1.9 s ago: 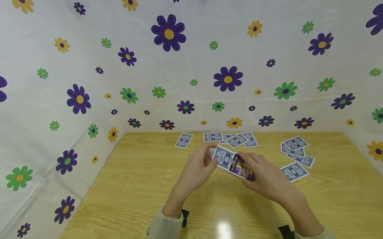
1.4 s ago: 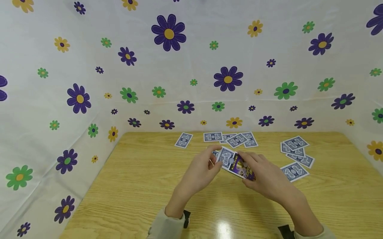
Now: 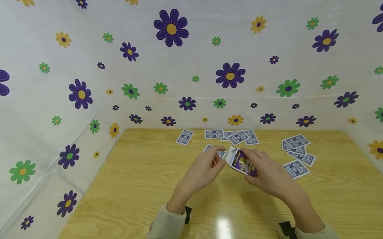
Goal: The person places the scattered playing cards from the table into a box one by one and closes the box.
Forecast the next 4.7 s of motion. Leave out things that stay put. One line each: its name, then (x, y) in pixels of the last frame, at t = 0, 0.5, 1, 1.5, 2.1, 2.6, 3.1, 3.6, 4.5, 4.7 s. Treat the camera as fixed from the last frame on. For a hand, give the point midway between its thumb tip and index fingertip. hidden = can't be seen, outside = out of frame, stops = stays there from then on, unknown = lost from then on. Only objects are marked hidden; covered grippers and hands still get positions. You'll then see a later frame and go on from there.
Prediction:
left hand: (217, 153) (201, 142) (202, 147) (200, 152) (199, 153) (195, 151) (195, 148) (195, 148) (196, 142) (196, 143)

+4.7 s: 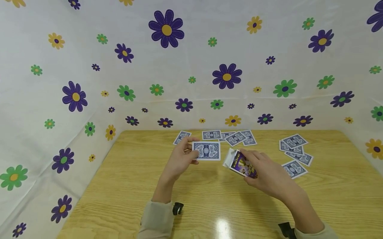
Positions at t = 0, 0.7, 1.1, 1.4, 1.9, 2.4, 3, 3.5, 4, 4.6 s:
blue-backed playing card: (206, 151) (214, 151) (218, 155) (219, 156) (218, 157) (218, 157) (219, 156) (219, 156) (219, 156) (222, 156)
left hand: (193, 144) (199, 145) (204, 147) (205, 147) (202, 147) (202, 148) (203, 147) stops

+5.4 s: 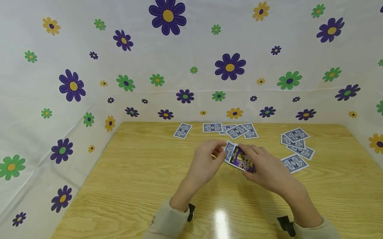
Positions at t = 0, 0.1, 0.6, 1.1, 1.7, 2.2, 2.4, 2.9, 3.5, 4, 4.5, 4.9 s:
blue-backed playing card: (183, 130) (183, 130) (183, 130) (183, 130) (183, 130) (183, 130) (185, 130) (183, 130) (181, 135) (184, 141) (191, 152) (204, 146)
left hand: (218, 147) (219, 148) (225, 154) (225, 153) (213, 143) (186, 134) (182, 134) (178, 133) (173, 137) (175, 143) (182, 149) (191, 140)

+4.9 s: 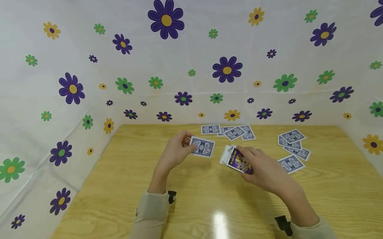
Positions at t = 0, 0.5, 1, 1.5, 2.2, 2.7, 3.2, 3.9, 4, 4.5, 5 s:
purple playing card box: (240, 161) (240, 162) (240, 161) (240, 162) (240, 162) (241, 162) (240, 160) (242, 159) (242, 159) (249, 155) (253, 154)
blue-backed playing card: (202, 147) (212, 145) (217, 148) (219, 150) (221, 152) (225, 152) (230, 153) hidden hidden hidden hidden
left hand: (190, 141) (198, 138) (202, 140) (205, 141) (205, 140) (211, 146) (220, 153) (221, 153) (220, 153) (217, 154) (223, 161)
right hand: (230, 158) (230, 158) (230, 158) (229, 158) (229, 158) (230, 158) (230, 157) (232, 156) (233, 156) (239, 153) (242, 152)

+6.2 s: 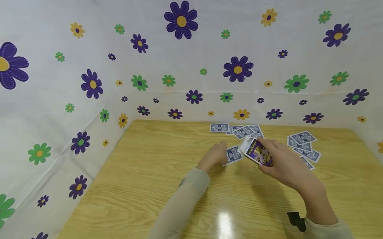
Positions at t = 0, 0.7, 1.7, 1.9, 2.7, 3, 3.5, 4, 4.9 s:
purple playing card box: (259, 153) (257, 154) (249, 149) stops
blue-backed playing card: (232, 156) (224, 149) (222, 134) (221, 132) (224, 136) (223, 135) (224, 135) (226, 137) (231, 139)
left hand: (217, 154) (212, 140) (204, 126) (205, 126) (210, 130) (209, 129) (210, 129) (211, 129) (216, 133)
right hand: (248, 151) (247, 151) (238, 145) stops

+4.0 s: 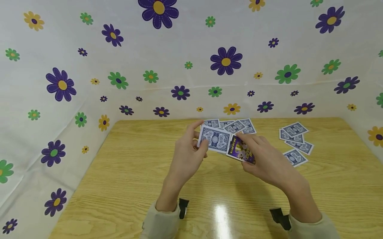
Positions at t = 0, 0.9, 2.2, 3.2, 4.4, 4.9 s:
purple playing card box: (242, 150) (241, 150) (242, 149) (245, 147) (253, 148) (253, 149)
blue-backed playing card: (215, 140) (220, 142) (226, 141) hidden hidden hidden
left hand: (199, 130) (204, 134) (215, 140) (220, 146) (190, 128) (194, 128)
right hand: (231, 146) (231, 147) (232, 146) (235, 144) (241, 144) (243, 146)

